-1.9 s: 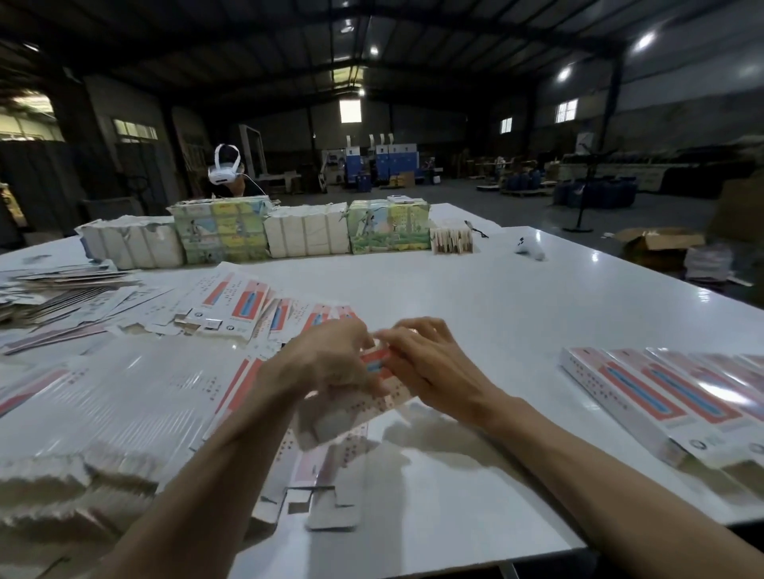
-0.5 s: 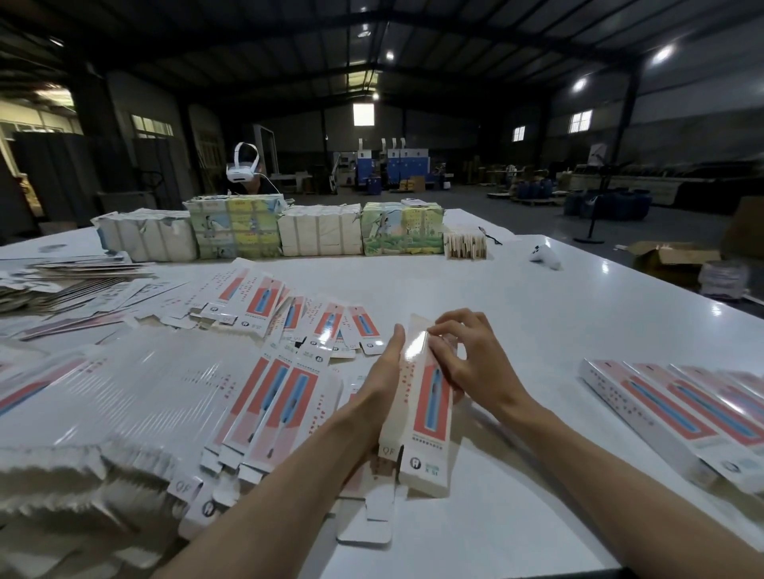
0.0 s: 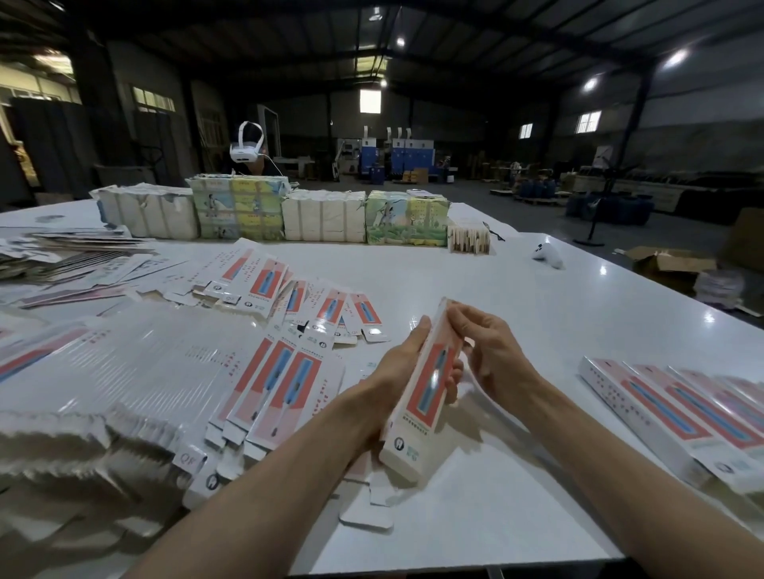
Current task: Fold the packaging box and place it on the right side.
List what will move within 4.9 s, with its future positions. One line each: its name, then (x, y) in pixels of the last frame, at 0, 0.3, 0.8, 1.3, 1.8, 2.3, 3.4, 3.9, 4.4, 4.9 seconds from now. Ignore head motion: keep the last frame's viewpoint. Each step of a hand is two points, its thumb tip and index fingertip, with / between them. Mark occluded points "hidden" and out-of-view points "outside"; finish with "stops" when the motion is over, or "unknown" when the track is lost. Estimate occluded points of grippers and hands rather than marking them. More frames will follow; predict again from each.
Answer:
white and red pen packaging box: (427, 388) (410, 370) (427, 370) (424, 381) (431, 389) (428, 389) (410, 382) (433, 367) (427, 341) (549, 370)
left hand: (431, 317)/(452, 357) (406, 308)/(437, 333) (419, 302)/(418, 294) (455, 363)/(418, 305) (471, 372)/(440, 315) (471, 378)/(441, 313) (459, 364)/(428, 303) (440, 330)/(424, 328) (419, 302)/(437, 318) (436, 366)/(453, 371)
right hand: (451, 310)/(436, 315) (432, 320)/(438, 304) (443, 311)/(449, 300) (436, 320)/(433, 316) (463, 314)/(452, 310) (461, 310)/(451, 312) (446, 316)/(437, 310) (444, 317)/(439, 300) (404, 362)/(414, 320) (529, 386)/(545, 377)

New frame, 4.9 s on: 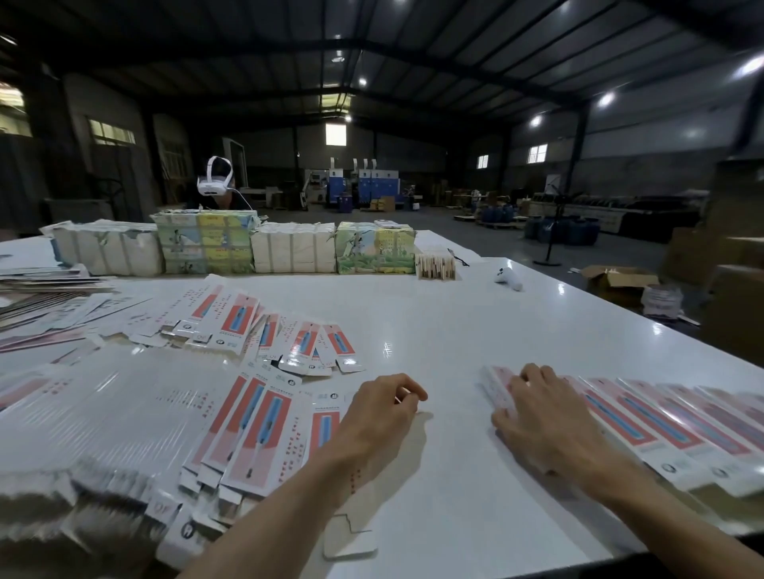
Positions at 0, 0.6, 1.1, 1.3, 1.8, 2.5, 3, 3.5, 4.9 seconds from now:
white and red pen packaging box: (506, 392) (594, 424) stops
white and red pen packaging box: (334, 448) (334, 448) (334, 448) (351, 463) (398, 431) (431, 353) (391, 405) (396, 425) (394, 416)
left hand: (410, 392)/(426, 397) (395, 360)/(406, 355) (380, 339)/(371, 347) (375, 410)/(320, 412) (374, 482)/(340, 439) (385, 318)/(382, 337) (348, 331)/(386, 353) (377, 341)/(402, 382) (427, 377)/(395, 333)
right hand: (497, 406)/(511, 396) (462, 369)/(472, 363) (406, 379)/(404, 379) (405, 376)/(403, 377) (408, 371)/(405, 373) (425, 327)/(419, 352) (404, 345)/(404, 372) (400, 351)/(398, 351) (409, 337)/(405, 338)

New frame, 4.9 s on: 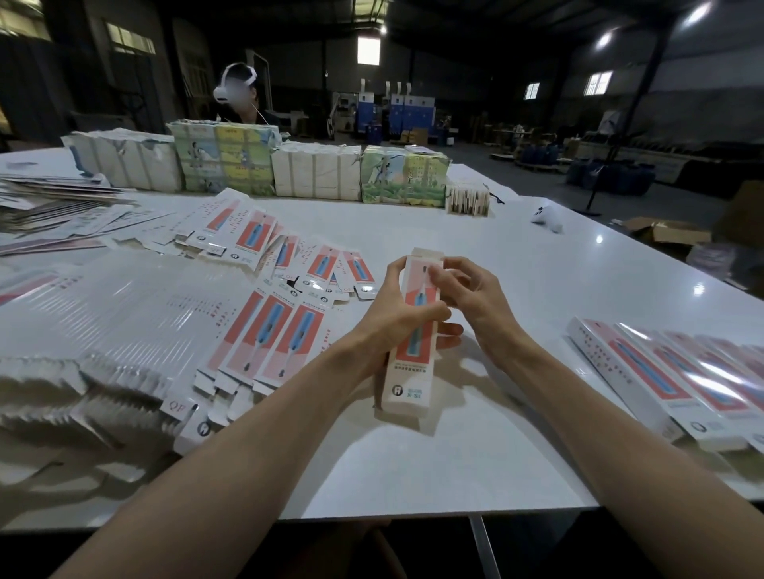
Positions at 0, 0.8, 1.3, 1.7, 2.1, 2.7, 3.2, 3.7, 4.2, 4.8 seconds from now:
white and red pen packaging box: (414, 334) (415, 343) (416, 344) (415, 344) (409, 337) (423, 335) (416, 313) (511, 311) (618, 390) (640, 374)
left hand: (450, 308)/(420, 260) (457, 325)/(434, 273) (457, 331)/(431, 263) (457, 328)/(434, 266) (443, 310)/(416, 262) (437, 288)/(425, 294) (394, 257)/(407, 277) (433, 328)/(447, 332) (436, 335)/(450, 339) (415, 296)/(406, 287)
right hand: (435, 264)/(429, 266) (454, 263)/(441, 272) (450, 276)/(442, 275) (454, 276)/(439, 275) (430, 275)/(427, 265) (440, 270)/(439, 259) (394, 300)/(409, 289) (498, 325)/(517, 310) (573, 344)/(591, 325) (446, 302)/(443, 301)

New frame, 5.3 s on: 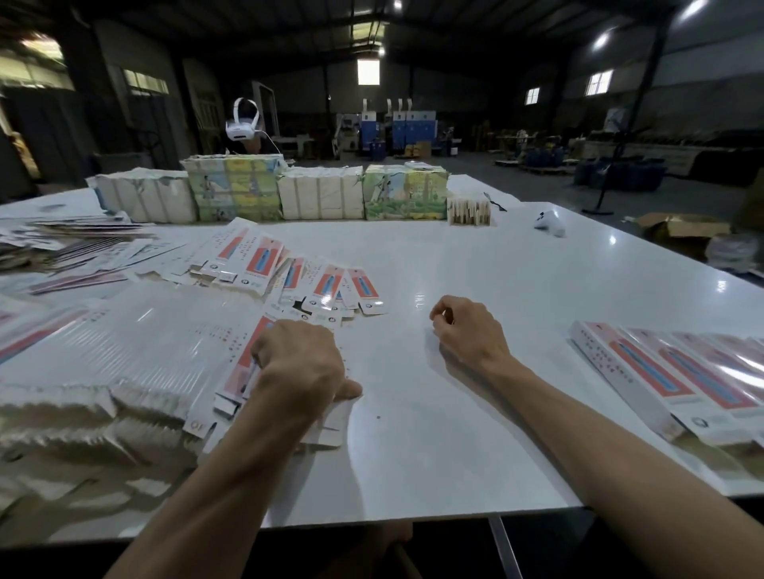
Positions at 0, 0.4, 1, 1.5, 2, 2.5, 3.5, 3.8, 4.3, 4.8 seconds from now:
white and red pen packaging box: (322, 400) (340, 346) (424, 309) (404, 344) (408, 360) (397, 354) (408, 350) (415, 357) stops
left hand: (362, 384)/(309, 355) (348, 369)/(334, 353) (399, 262)/(347, 228) (369, 276)/(404, 301) (389, 281)/(414, 320) (395, 276)/(423, 314) (439, 322)/(409, 276) (452, 332)/(426, 283) (449, 334)/(423, 281) (450, 345)/(423, 277)
right hand: (446, 318)/(435, 321) (443, 308)/(433, 309) (436, 281)/(431, 305) (432, 283)/(430, 305) (412, 295)/(409, 291) (414, 284)/(419, 268) (425, 286)/(421, 284) (449, 275)/(448, 270) (449, 273)/(433, 282) (444, 287)/(436, 283)

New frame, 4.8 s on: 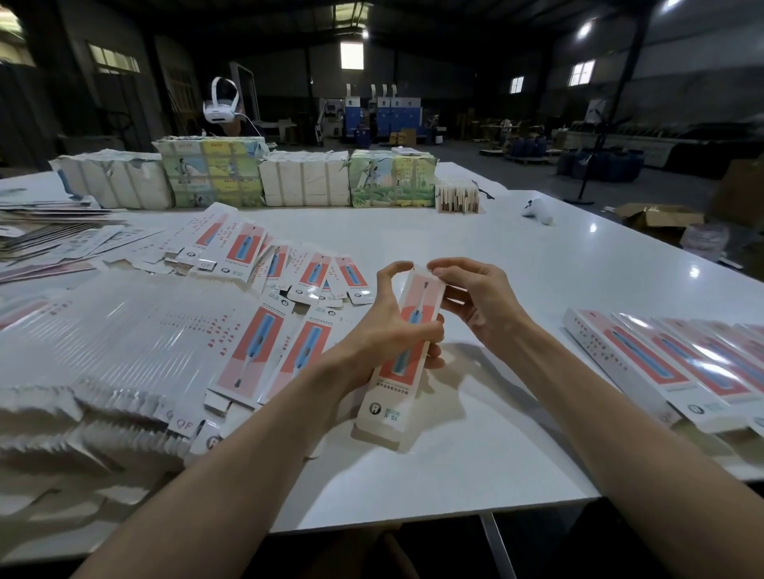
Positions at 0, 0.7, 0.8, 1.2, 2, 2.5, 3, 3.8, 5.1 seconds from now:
white and red pen packaging box: (403, 350) (397, 347) (396, 349) (408, 341) (454, 300) (589, 348) (623, 360) stops
white and red pen packaging box: (304, 350) (304, 350) (304, 350) (304, 350) (304, 350) (304, 350) (304, 350) (347, 361) (422, 297)
left hand: (444, 335)/(415, 265) (435, 324)/(405, 267) (434, 325)/(403, 271) (430, 305)/(391, 280) (418, 302)/(421, 300) (428, 338)/(436, 340) (403, 301)/(404, 301) (374, 382)/(318, 360) (409, 269)/(391, 276)
right hand: (437, 275)/(429, 271) (425, 277)/(419, 272) (424, 280)/(417, 278) (424, 277)/(417, 263) (446, 309)/(455, 281) (577, 350)/(586, 322) (443, 299)/(446, 304) (436, 311)/(433, 312) (432, 275)/(424, 300)

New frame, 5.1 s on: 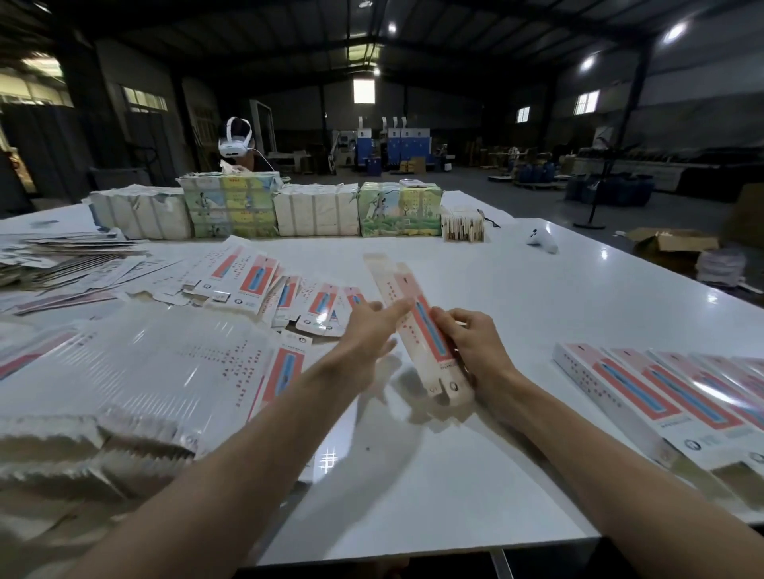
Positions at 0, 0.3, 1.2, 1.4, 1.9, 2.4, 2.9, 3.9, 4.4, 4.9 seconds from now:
white and red pen packaging box: (421, 331) (407, 357) (420, 372) (407, 363) (421, 363) (414, 371) (422, 378) (422, 383) (416, 379) (414, 378)
left hand: (411, 301)/(395, 307) (406, 325)/(408, 331) (417, 313)/(441, 348) (405, 307)/(428, 338) (395, 304)/(401, 287) (442, 349)/(405, 294) (455, 360)/(425, 304) (456, 367)/(419, 300) (449, 358)/(415, 299) (443, 359)/(409, 299)
right hand: (434, 307)/(427, 331) (436, 305)/(439, 320) (441, 303)/(430, 306) (429, 303)/(435, 292) (429, 303)/(435, 299) (425, 307)/(422, 305) (449, 307)/(439, 301) (450, 307)/(439, 307) (438, 311)/(428, 303) (433, 315)/(425, 308)

